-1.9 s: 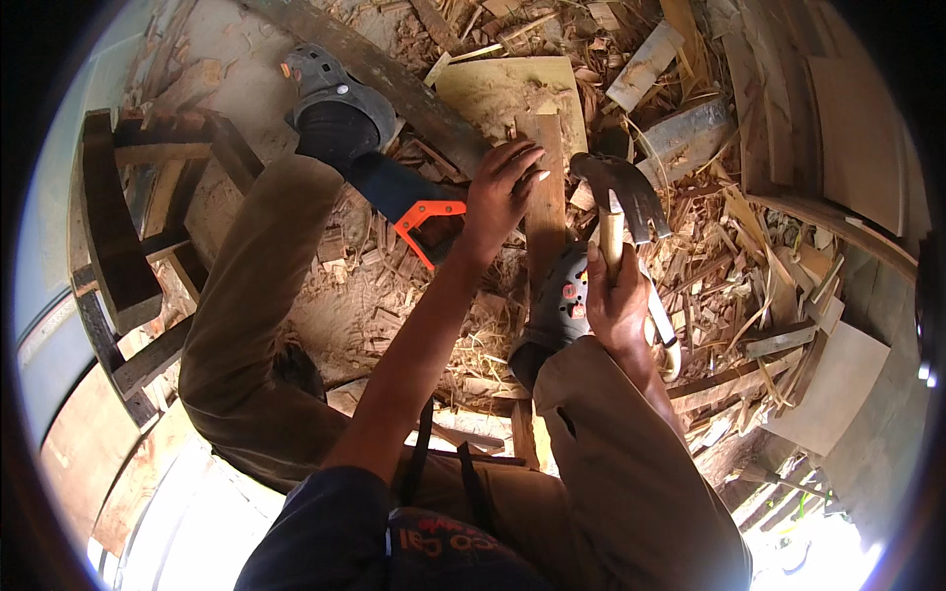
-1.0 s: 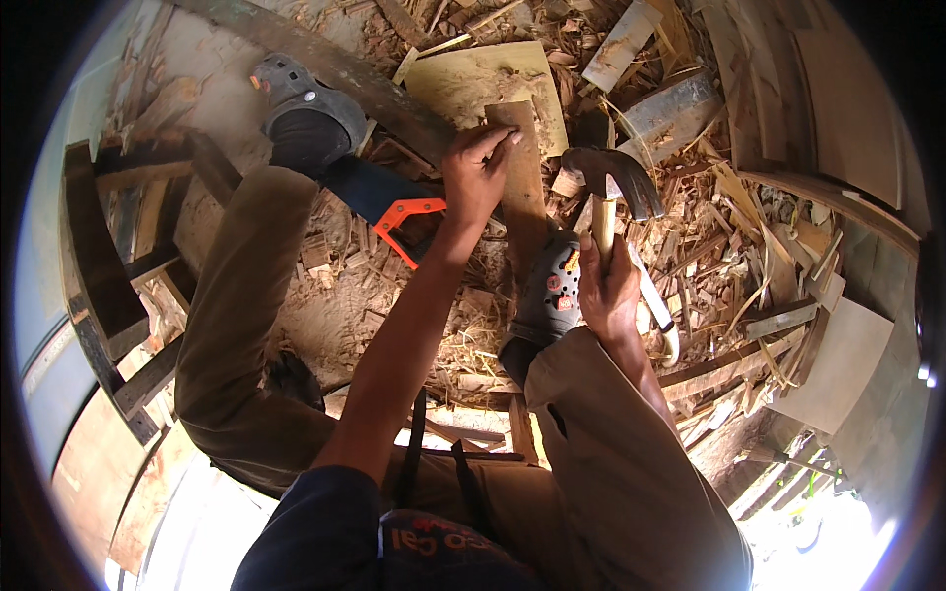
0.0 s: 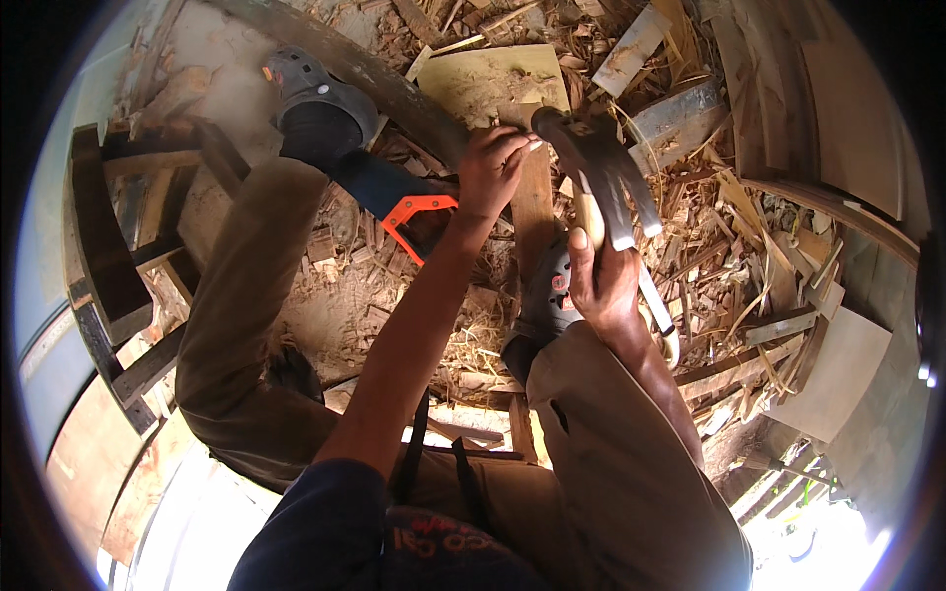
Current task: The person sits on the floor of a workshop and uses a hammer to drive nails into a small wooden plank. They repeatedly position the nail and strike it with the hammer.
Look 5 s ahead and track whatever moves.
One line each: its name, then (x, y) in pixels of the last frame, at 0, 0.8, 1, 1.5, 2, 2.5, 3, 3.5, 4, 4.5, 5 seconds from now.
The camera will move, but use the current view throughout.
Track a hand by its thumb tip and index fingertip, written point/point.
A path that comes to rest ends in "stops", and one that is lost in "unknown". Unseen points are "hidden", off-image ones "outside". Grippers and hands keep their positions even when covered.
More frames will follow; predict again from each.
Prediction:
claw hammer with wooden handle: (593, 198) (567, 182) (594, 192) (573, 187) (587, 216) (605, 202) (618, 208) (614, 207) (574, 182) stops
small metal nail: (535, 140) (537, 141) (538, 142) (533, 142) (528, 143) (535, 138) (514, 133) (527, 137) (529, 146) hidden hidden
right hand: (568, 232)/(587, 204) (563, 226)/(581, 213) (576, 228)/(590, 211) (568, 230)/(583, 207) (567, 242)/(584, 210) (588, 238)/(598, 231) (602, 245)/(598, 261) (597, 243)/(596, 257) (567, 224)/(581, 226) (567, 227)/(582, 219) (563, 229)/(581, 202)

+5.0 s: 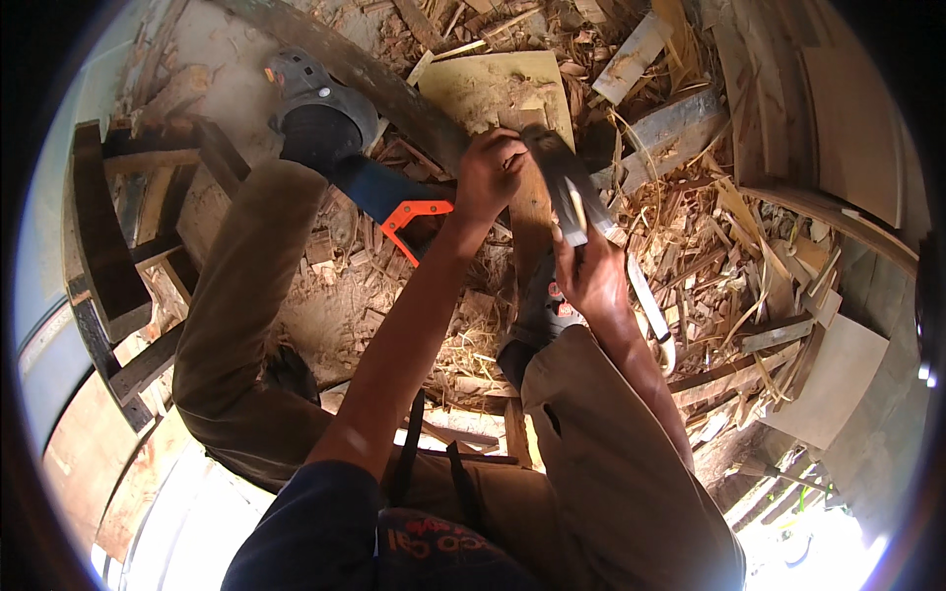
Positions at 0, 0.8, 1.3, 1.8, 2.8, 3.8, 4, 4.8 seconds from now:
claw hammer with wooden handle: (566, 195) (578, 196) (565, 199) (587, 193) (531, 268) (532, 275) (530, 276) (552, 272)
small metal nail: hidden (529, 153) hidden hidden hidden (510, 148) (493, 141) (507, 146)
left hand: (522, 155)/(522, 150) (525, 155)/(519, 150) (519, 155)/(524, 141) (518, 174)/(496, 156) (513, 175)/(480, 140) (501, 145)/(501, 137) (488, 145)/(485, 138) (498, 148)/(496, 140)
right hand: (556, 236)/(575, 209) (565, 236)/(586, 205) (559, 242)/(582, 221) (573, 231)/(587, 223) (541, 301)/(560, 271) (541, 318)/(553, 288) (537, 317)/(551, 282) (541, 312)/(561, 292)

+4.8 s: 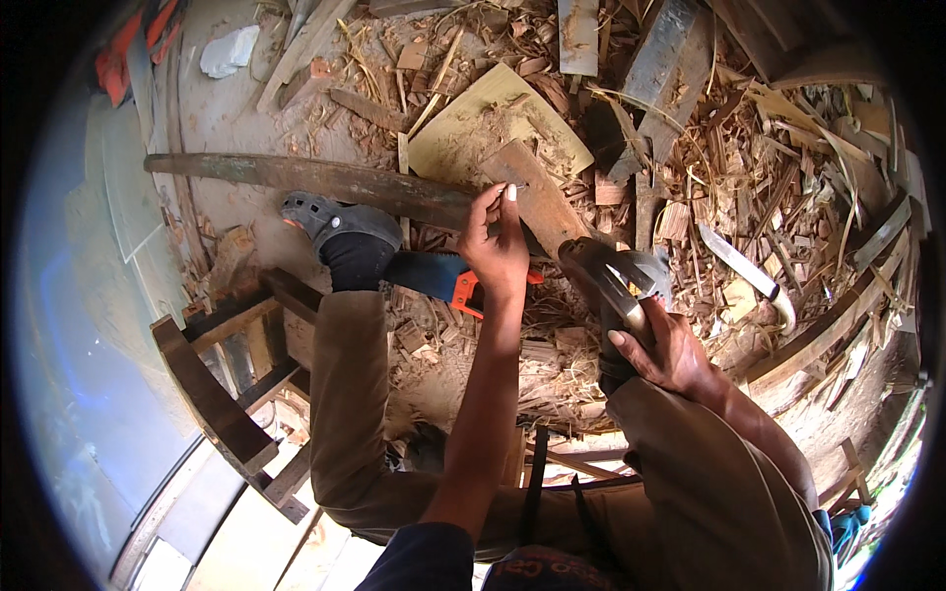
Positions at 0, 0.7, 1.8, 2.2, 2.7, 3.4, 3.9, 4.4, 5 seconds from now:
claw hammer with wooden handle: (618, 291) (625, 285) (621, 283) (623, 269) (618, 261) (609, 229) (595, 218) (616, 230) (605, 217)
small metal nail: (516, 186) (524, 186) (529, 194) (533, 183) (531, 182) (543, 179) (530, 177) (539, 179) (527, 175)
left hand: (508, 193)/(503, 186) (519, 198)/(515, 187) (524, 201)/(521, 192) (525, 194)/(523, 183) (526, 192)/(523, 184) (529, 189)/(532, 175) (535, 194)/(528, 180) stops
right hand: (618, 340)/(636, 307) (620, 335)/(643, 314) (619, 335)/(641, 305) (616, 318)/(638, 295) (619, 309)/(631, 285) (610, 285)/(625, 263) (599, 264)/(613, 232) (621, 278)/(612, 247) (619, 262)/(619, 223)

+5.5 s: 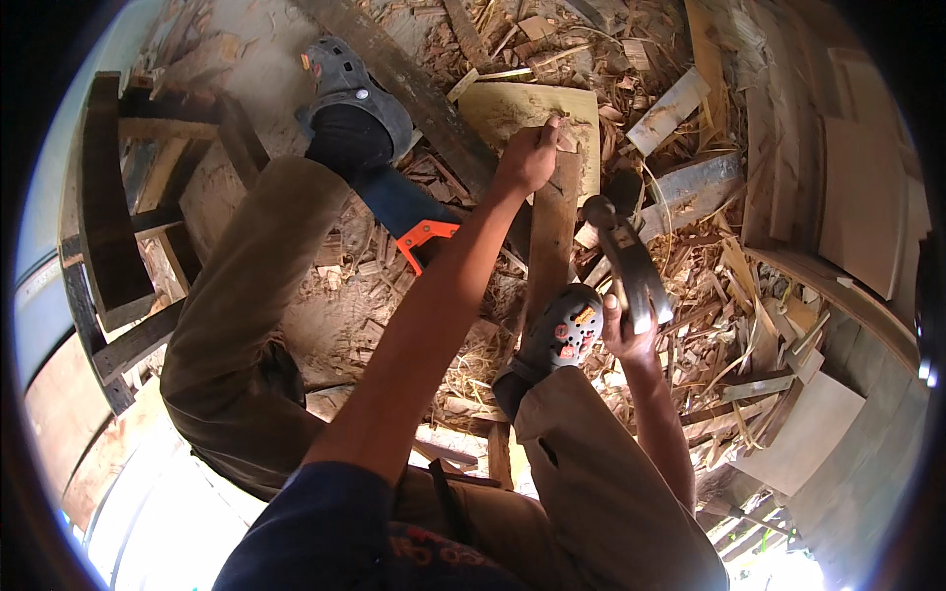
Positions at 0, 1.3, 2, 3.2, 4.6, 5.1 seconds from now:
claw hammer with wooden handle: (628, 273) (585, 285) (597, 280) (597, 279) (580, 246) (619, 263)
small metal nail: hidden hidden (460, 294) (566, 194) hidden (567, 191)
left hand: (559, 121)/(562, 146) (465, 286)/(454, 283) (473, 290)/(467, 285) (562, 197)/(560, 191) (552, 200)/(554, 192) (560, 198)/(558, 193)
right hand: (611, 296)/(620, 266) (558, 325)/(563, 330) (573, 317)/(571, 330) (577, 314)/(571, 326) (588, 285)/(604, 266) (595, 287)/(602, 259)

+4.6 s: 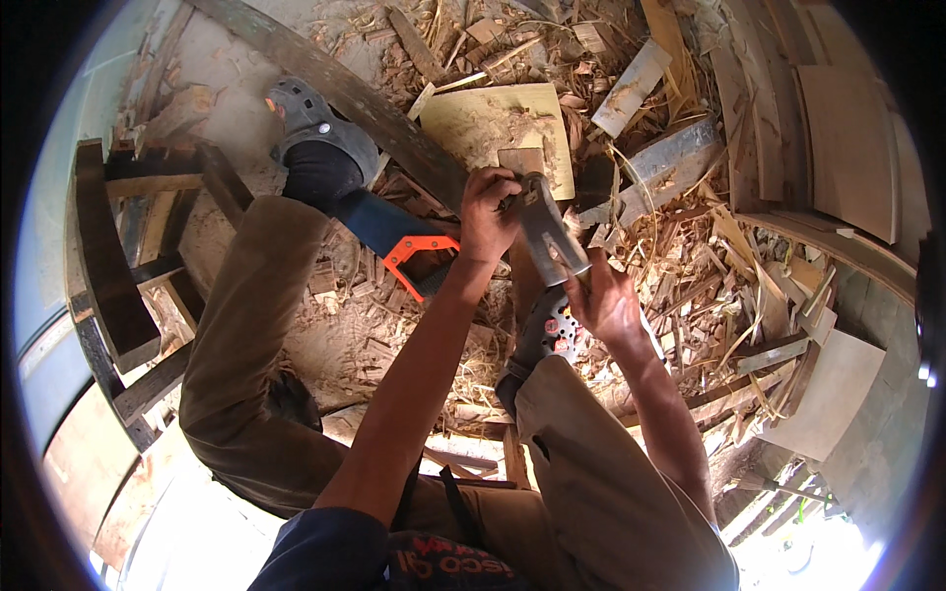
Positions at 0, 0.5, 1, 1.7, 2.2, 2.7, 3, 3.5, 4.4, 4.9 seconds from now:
claw hammer with wooden handle: (553, 239) (593, 250) (612, 238) (609, 242) (585, 243) (580, 245) (597, 244) (592, 244) (617, 261) (647, 281)
small metal nail: hidden (531, 187) (530, 188) (529, 197) (529, 191) (524, 187) (532, 190) (510, 166) (508, 193) (505, 197)
left hand: (519, 198)/(518, 190) (526, 194)/(522, 191) (525, 193)/(525, 187) (531, 199)/(529, 177) (528, 196)/(527, 185) (521, 195)/(521, 182) (524, 194)/(522, 183) (511, 174)/(512, 155) (501, 201)/(496, 178) (502, 191)/(500, 180)
right hand: (566, 277)/(580, 256) (573, 278)/(576, 249) (593, 274)/(604, 247) (588, 277)/(607, 254) (571, 282)/(588, 261) (564, 280)/(572, 251) (574, 272)/(582, 250) (577, 282)/(593, 252) (599, 290)/(595, 300) (631, 304)/(610, 320)

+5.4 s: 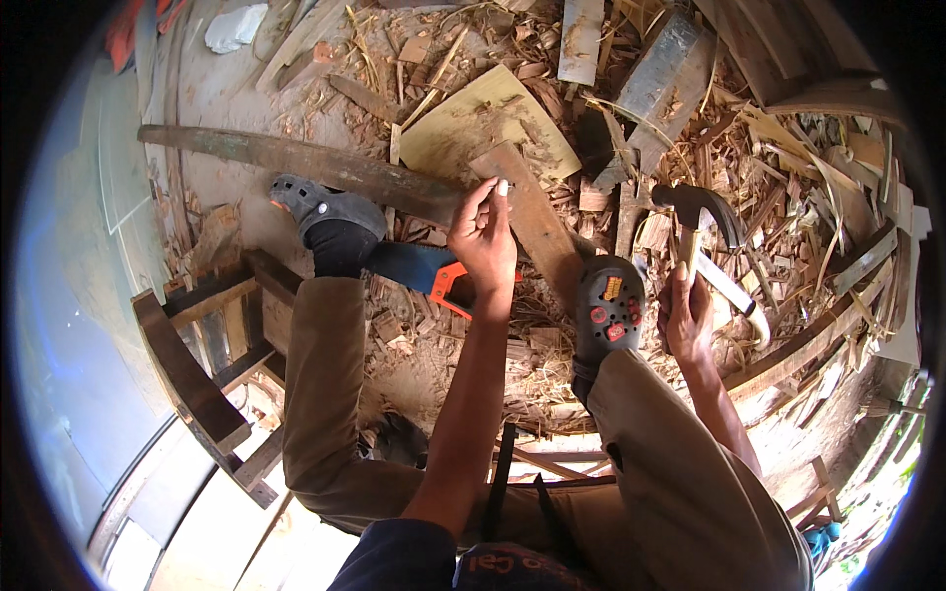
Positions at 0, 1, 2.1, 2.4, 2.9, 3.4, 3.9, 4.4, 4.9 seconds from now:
claw hammer with wooden handle: (690, 233) (672, 239) (574, 231) (581, 227) (577, 217) (602, 218) (591, 204) (582, 202) (610, 208)
small metal nail: (507, 182) (510, 182) (505, 182) (507, 180) (510, 176) (527, 177) (520, 180) (515, 177) (527, 176)
left hand: (499, 190)/(494, 182) (503, 190)/(502, 182) (506, 198)/(504, 188) (513, 197)/(508, 187) (519, 190)/(510, 184) (521, 189)/(514, 182) (521, 185)/(511, 182) stops
right hand: (680, 265)/(670, 287) (663, 271)/(654, 293) (575, 278)/(591, 254) (581, 281)/(598, 257) (586, 263)/(598, 243) (582, 263)/(593, 230) (582, 257)/(592, 213) (582, 253)/(598, 215) (583, 258)/(590, 218)

